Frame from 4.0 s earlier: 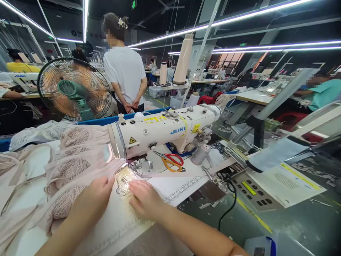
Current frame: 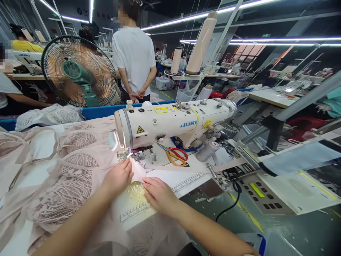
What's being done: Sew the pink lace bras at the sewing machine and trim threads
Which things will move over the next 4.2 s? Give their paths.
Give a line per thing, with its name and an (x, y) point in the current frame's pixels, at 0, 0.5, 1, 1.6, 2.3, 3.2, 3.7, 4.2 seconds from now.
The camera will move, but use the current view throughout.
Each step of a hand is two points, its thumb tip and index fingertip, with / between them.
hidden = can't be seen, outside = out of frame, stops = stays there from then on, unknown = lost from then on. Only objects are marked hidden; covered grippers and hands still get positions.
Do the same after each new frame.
pink lace bra: (88, 210) (88, 207) (89, 204) (90, 199) (92, 202) (97, 181) (125, 178) (86, 186)
left hand: (131, 171)/(132, 163) (130, 167)/(132, 161) (130, 178)/(138, 173) (123, 168)/(131, 167) (119, 165)/(128, 164) (88, 191)/(98, 177) unknown
right hand: (146, 193)/(141, 187) (142, 191)/(138, 185) (138, 191)/(135, 185) (138, 189)/(136, 183) (138, 190)/(136, 185) (121, 237)/(123, 235) (150, 208)/(154, 217) (136, 173)/(136, 172)

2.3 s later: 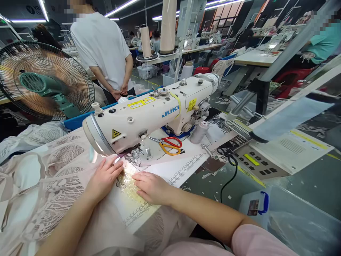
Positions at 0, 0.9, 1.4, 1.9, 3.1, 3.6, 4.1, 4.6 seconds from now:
pink lace bra: (91, 220) (92, 197) (111, 192) (80, 207) (83, 201) (83, 202) (83, 202) (80, 202)
left hand: (112, 173)/(123, 169) (86, 209)/(94, 191) unknown
right hand: (137, 192)/(135, 187) (128, 245)/(130, 242) (147, 212)/(152, 221) (131, 177)/(132, 175) (124, 209)/(122, 191) (131, 196)/(128, 182) (142, 202)/(138, 186) (136, 206)/(131, 188)

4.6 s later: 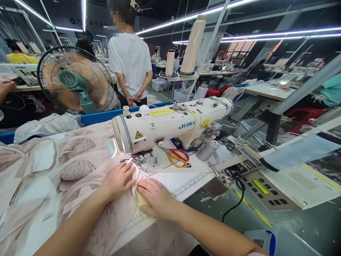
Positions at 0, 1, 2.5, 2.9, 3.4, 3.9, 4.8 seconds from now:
pink lace bra: (88, 192) (88, 185) (87, 183) (88, 180) (88, 177) (85, 179) (84, 141)
left hand: (134, 179)/(135, 169) (134, 185)/(135, 176) (124, 174)/(135, 170) (125, 169)/(133, 166) (128, 164)/(130, 164) (98, 225)/(100, 208) outside
right hand: (139, 210)/(136, 190) (136, 208)/(136, 186) (134, 199)/(136, 179) (134, 199)/(135, 179) (134, 199)/(135, 179) outside outside

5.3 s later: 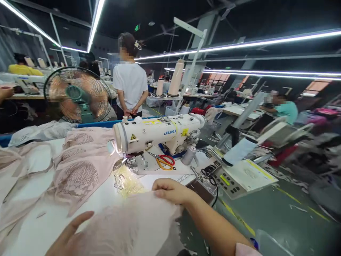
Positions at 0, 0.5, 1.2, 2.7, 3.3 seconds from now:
pink lace bra: (128, 228) (85, 193) (85, 197) (86, 189) (85, 188)
right hand: (151, 197)/(152, 200) (130, 177)/(126, 176) (136, 196)/(133, 194) (124, 192)/(122, 180) (135, 200)/(132, 191)

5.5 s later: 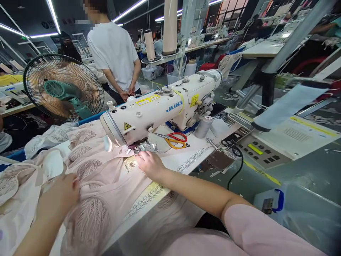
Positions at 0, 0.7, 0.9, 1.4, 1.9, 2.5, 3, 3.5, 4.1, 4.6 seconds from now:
pink lace bra: (99, 192) (99, 185) (94, 186) (94, 191) (96, 187) (95, 185) (95, 184) (93, 181) (91, 181) (89, 177)
right hand: (140, 165)/(137, 161) (134, 188)/(128, 172) (136, 183)/(132, 172) (149, 186)/(144, 176) (149, 188)/(144, 178) (149, 190)/(143, 177) (147, 189)/(142, 176) (142, 187)/(139, 172) (135, 185)/(133, 166) (128, 180)/(132, 161)

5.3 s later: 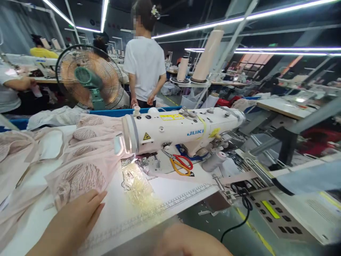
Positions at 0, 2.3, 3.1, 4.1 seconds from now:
pink lace bra: (84, 167) (89, 142) stops
pink lace bra: hidden (78, 200) (84, 197) (86, 193)
right hand: outside (138, 177)/(134, 175) (143, 203)/(142, 195) (143, 204)/(142, 189)

